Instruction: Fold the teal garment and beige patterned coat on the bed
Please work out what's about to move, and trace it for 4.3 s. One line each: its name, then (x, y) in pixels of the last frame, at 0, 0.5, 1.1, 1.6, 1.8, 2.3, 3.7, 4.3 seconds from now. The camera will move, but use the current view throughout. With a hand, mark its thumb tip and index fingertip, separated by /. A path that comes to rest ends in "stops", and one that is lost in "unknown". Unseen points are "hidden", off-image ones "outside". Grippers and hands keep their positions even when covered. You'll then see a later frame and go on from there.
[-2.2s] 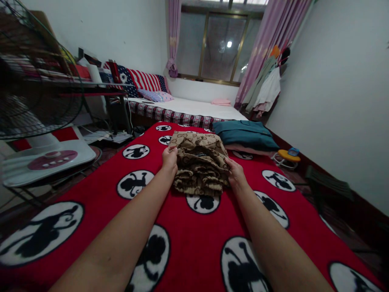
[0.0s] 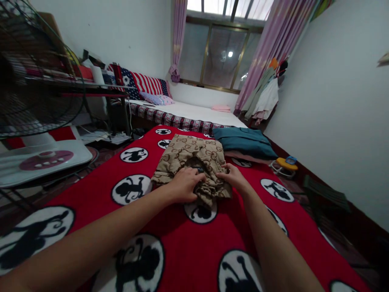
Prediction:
beige patterned coat: (193, 166) (193, 170) (193, 171) (191, 172) (191, 173) (191, 173) (191, 174) (193, 170)
left hand: (196, 197)/(205, 183) (200, 157)/(197, 147) (189, 152)/(188, 161) (188, 158)/(189, 156) (188, 158)/(189, 156) (188, 157)/(189, 156) (188, 157)/(190, 155) (182, 154)/(168, 146)
right hand: (217, 174)/(220, 168) (206, 168)/(202, 165) (205, 157)/(204, 152) (194, 156)/(194, 154) (195, 156)/(194, 155) (196, 155)/(194, 154) (194, 162)/(191, 155) (214, 167)/(224, 158)

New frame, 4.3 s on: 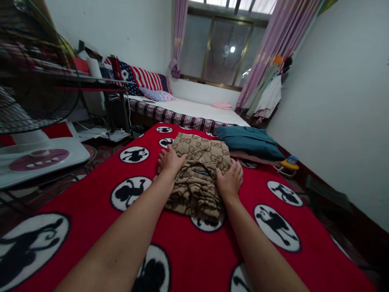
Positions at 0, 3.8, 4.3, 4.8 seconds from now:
stack of folded clothes with teal garment: (249, 144) hidden hidden (191, 127)
left hand: (185, 155)/(170, 146) (194, 156)/(191, 148) (190, 143)/(184, 133) (195, 124)/(191, 112)

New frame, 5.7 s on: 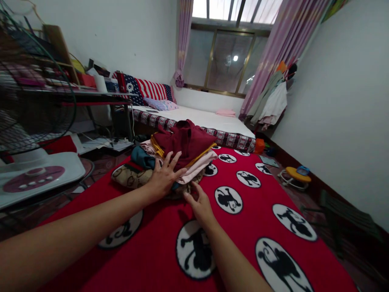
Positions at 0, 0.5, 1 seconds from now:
beige patterned coat: (139, 178) (143, 165) (143, 158)
stack of folded clothes with teal garment: (176, 152) (182, 147) (182, 142)
left hand: (174, 179)/(186, 169) (172, 163)/(178, 164) (173, 158)/(179, 157)
right hand: (184, 193)/(189, 181) (187, 189)/(189, 184) (180, 165)/(184, 158)

